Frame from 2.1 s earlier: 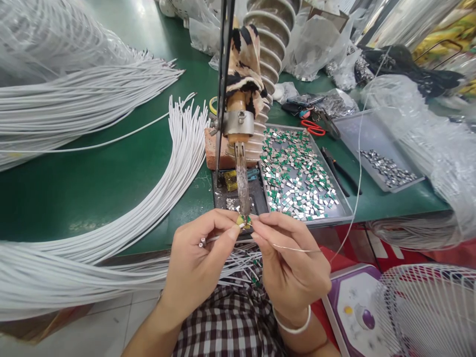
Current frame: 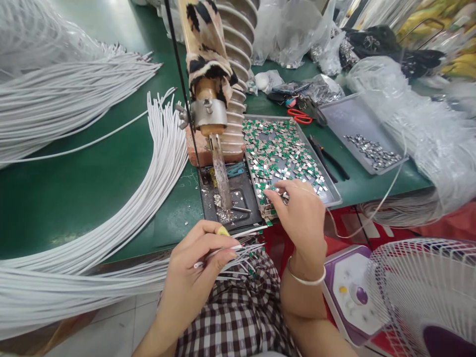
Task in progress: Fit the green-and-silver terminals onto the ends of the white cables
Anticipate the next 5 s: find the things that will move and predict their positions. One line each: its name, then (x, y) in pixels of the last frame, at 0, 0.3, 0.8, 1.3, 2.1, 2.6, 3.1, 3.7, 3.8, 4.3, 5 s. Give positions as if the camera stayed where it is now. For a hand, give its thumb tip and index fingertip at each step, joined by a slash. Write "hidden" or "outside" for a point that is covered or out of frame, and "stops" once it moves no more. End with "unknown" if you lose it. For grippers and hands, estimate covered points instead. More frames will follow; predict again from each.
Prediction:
thin solder wire: (364, 225) (359, 217) (319, 207) (323, 216) (365, 222) (359, 222) (382, 216) (371, 222) (406, 212) (393, 219) (365, 242)
green-and-silver terminal: hidden (269, 192) (239, 218) (235, 223) (236, 220) (239, 221) (229, 214) (231, 218) (233, 221) hidden hidden
few white cables: (205, 261) (198, 252) (196, 243) (192, 242) (190, 241) (203, 245) (188, 238) (190, 240) (192, 243) (218, 270) (222, 263)
left hand: (229, 245)/(240, 247) (223, 233)/(229, 241) (223, 225)/(233, 236) (222, 223)/(230, 239) (218, 219)/(226, 235) (229, 227)/(235, 239) (221, 220)/(222, 238) (225, 224)/(223, 244) (227, 227)/(226, 247) (225, 250)/(232, 228) (225, 253)/(227, 276)
right hand: (266, 187)/(269, 189) (269, 182)/(268, 189) (242, 222)/(240, 220) (237, 231)/(237, 227) (249, 226)/(237, 223) (246, 218)/(239, 230) (248, 225)/(237, 224) (252, 228)/(242, 224) (255, 223)/(241, 214) (229, 269)/(231, 269) (238, 255)/(231, 259)

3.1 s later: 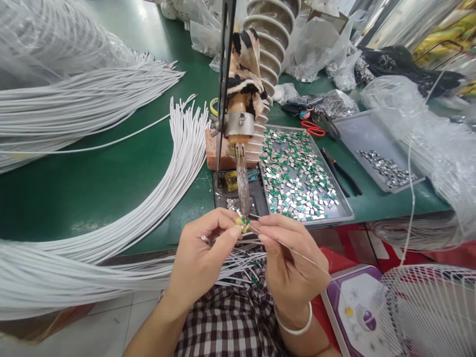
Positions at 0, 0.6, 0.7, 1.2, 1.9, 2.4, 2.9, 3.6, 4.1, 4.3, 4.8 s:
thin solder wire: (408, 238) (395, 242) (433, 236) (417, 242) (385, 263) (443, 251) (391, 264) (345, 346) (405, 261) (380, 275) (384, 272)
green-and-silver terminal: hidden hidden hidden hidden hidden hidden (283, 199) (253, 232) (252, 231) (250, 226) (249, 230)
few white cables: (205, 239) (206, 242) (208, 245) (230, 275) (235, 268) (219, 265) (221, 260) (217, 252) (212, 249) stops
left hand: (236, 225)/(237, 243) (239, 230)/(238, 249) (241, 233)/(240, 252) (235, 255)/(244, 234) (237, 258)/(238, 282) (234, 255)/(246, 259) (233, 249)/(240, 257) (242, 237)/(248, 250) (235, 233)/(242, 246) (236, 228)/(244, 239) (233, 231)/(243, 244)
right hand: (263, 233)/(255, 231) (267, 236)/(261, 231) (269, 232)/(258, 221) (243, 275)/(246, 275) (251, 262)/(245, 264) (284, 211)/(285, 214) (289, 200)/(277, 199) (255, 237)/(255, 237) (270, 242)/(264, 234) (264, 234)/(253, 230) (261, 236)/(253, 231)

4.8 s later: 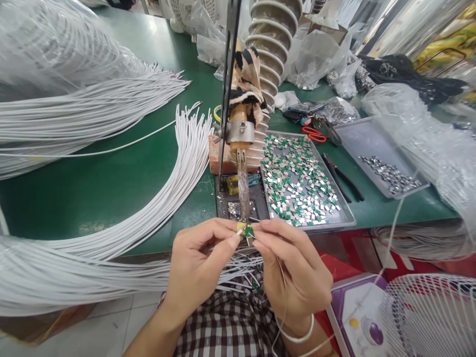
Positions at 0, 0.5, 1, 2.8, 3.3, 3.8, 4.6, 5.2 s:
thin solder wire: (379, 275) (381, 280) (366, 265) hidden hidden hidden outside outside
few white cables: (210, 247) (224, 247) (216, 239) hidden hidden hidden hidden hidden
bunch of white cables: (158, 210) (158, 210) (158, 210) (79, 204) (138, 138) hidden (172, 293) (194, 283)
left hand: (234, 233)/(243, 247) (242, 241)/(246, 255) (238, 230)/(236, 248) (131, 199)/(134, 200) (158, 74)/(176, 82) unknown
right hand: (260, 239)/(252, 233) (259, 233)/(252, 244) (262, 236)/(256, 231) (288, 257)/(279, 263) unknown

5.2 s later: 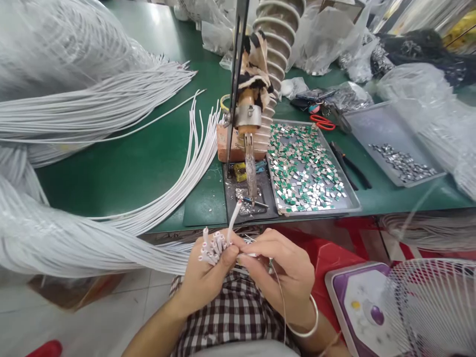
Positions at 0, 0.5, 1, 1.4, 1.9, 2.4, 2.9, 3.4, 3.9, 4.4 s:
thin solder wire: (286, 327) hidden hidden hidden (260, 313) (388, 265) (405, 244) (372, 252) (363, 256) (362, 267)
green-and-silver terminal: hidden hidden hidden hidden hidden hidden hidden (288, 198) (296, 190) (257, 215)
bunch of white cables: (208, 253) (193, 250) (199, 255) (175, 259) (198, 264) (205, 250) (209, 242) (210, 233) (210, 224) (220, 222)
left hand: (235, 242)/(250, 251) (205, 239)/(221, 259) (218, 245)/(219, 249) (177, 247)/(202, 269) (220, 256)/(243, 239) (249, 245)/(248, 265) (248, 240)/(253, 243) (244, 234)/(247, 231) (236, 221)/(238, 233) (243, 218)/(250, 229)
right hand: (243, 258)/(242, 255) (258, 262)/(263, 268) (264, 269)/(264, 274) (222, 264)/(214, 255) (233, 261)/(227, 256) (260, 246)/(246, 243) (258, 238)/(256, 254) (290, 199)/(290, 195) (299, 186)/(297, 190) (260, 216)/(257, 215)

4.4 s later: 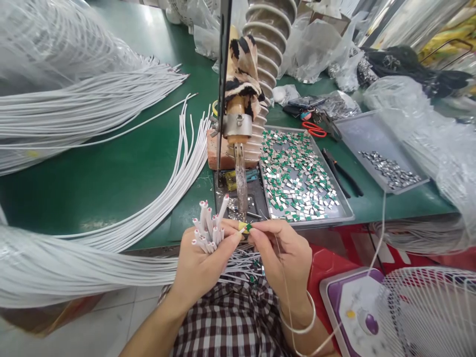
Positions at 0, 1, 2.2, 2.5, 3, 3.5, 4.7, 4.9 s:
thin solder wire: (361, 288) (383, 260) (364, 268) (342, 268) (346, 271) (349, 273) (353, 272) (369, 255)
green-and-silver terminal: (248, 227) (250, 226) (250, 223) (249, 228) (243, 218) (244, 222) (247, 237) hidden
bunch of white cables: (208, 236) (206, 229) (218, 238) (216, 231) (208, 217) (207, 219) (207, 233) (190, 247)
left hand: (234, 231)/(242, 243) (229, 227)/(232, 243) (238, 232)/(242, 246) (236, 231)/(237, 247) (234, 225)/(227, 238) (237, 229)/(230, 241) (233, 233)/(237, 251) (225, 237)/(231, 256)
right hand: (252, 229)/(249, 228) (276, 231)/(271, 231) (257, 224)/(251, 235) (255, 226)/(244, 227) (262, 226)/(253, 223) (263, 231)/(256, 229) (256, 238)/(252, 234) (283, 235)/(272, 246)

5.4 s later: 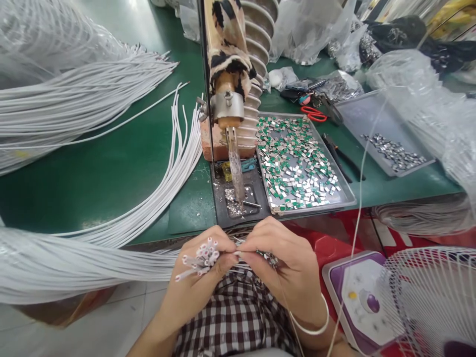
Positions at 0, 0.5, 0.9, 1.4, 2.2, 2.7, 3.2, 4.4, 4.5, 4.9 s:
thin solder wire: (350, 268) (345, 249) (350, 226) (340, 260) (358, 255) (351, 250) (355, 249) (361, 240) (352, 247) (338, 247)
green-and-silver terminal: hidden hidden (278, 190) (250, 214) (249, 218) (248, 214) (247, 217) (248, 218) (248, 216) (242, 211)
bunch of white cables: (202, 258) (192, 248) (202, 237) (208, 225) (208, 221) (199, 216) (204, 223) (204, 223) (216, 227) (204, 217)
left hand: (236, 250)/(238, 261) (231, 240)/(237, 243) (233, 233)/(239, 234) (236, 222)/(242, 233) (232, 218)/(238, 232) (230, 213)/(236, 225) (232, 217)/(239, 229) (234, 220)/(238, 227) (239, 223)/(242, 227) (234, 219)/(232, 231)
right hand: (242, 250)/(235, 254) (281, 197)/(268, 205) (280, 187)/(276, 190) (254, 217)/(256, 221) (267, 217)/(263, 210) (262, 211)/(253, 209) (273, 214)/(257, 217) (261, 214)/(251, 230) (254, 213)/(248, 224) (268, 216)/(260, 205)

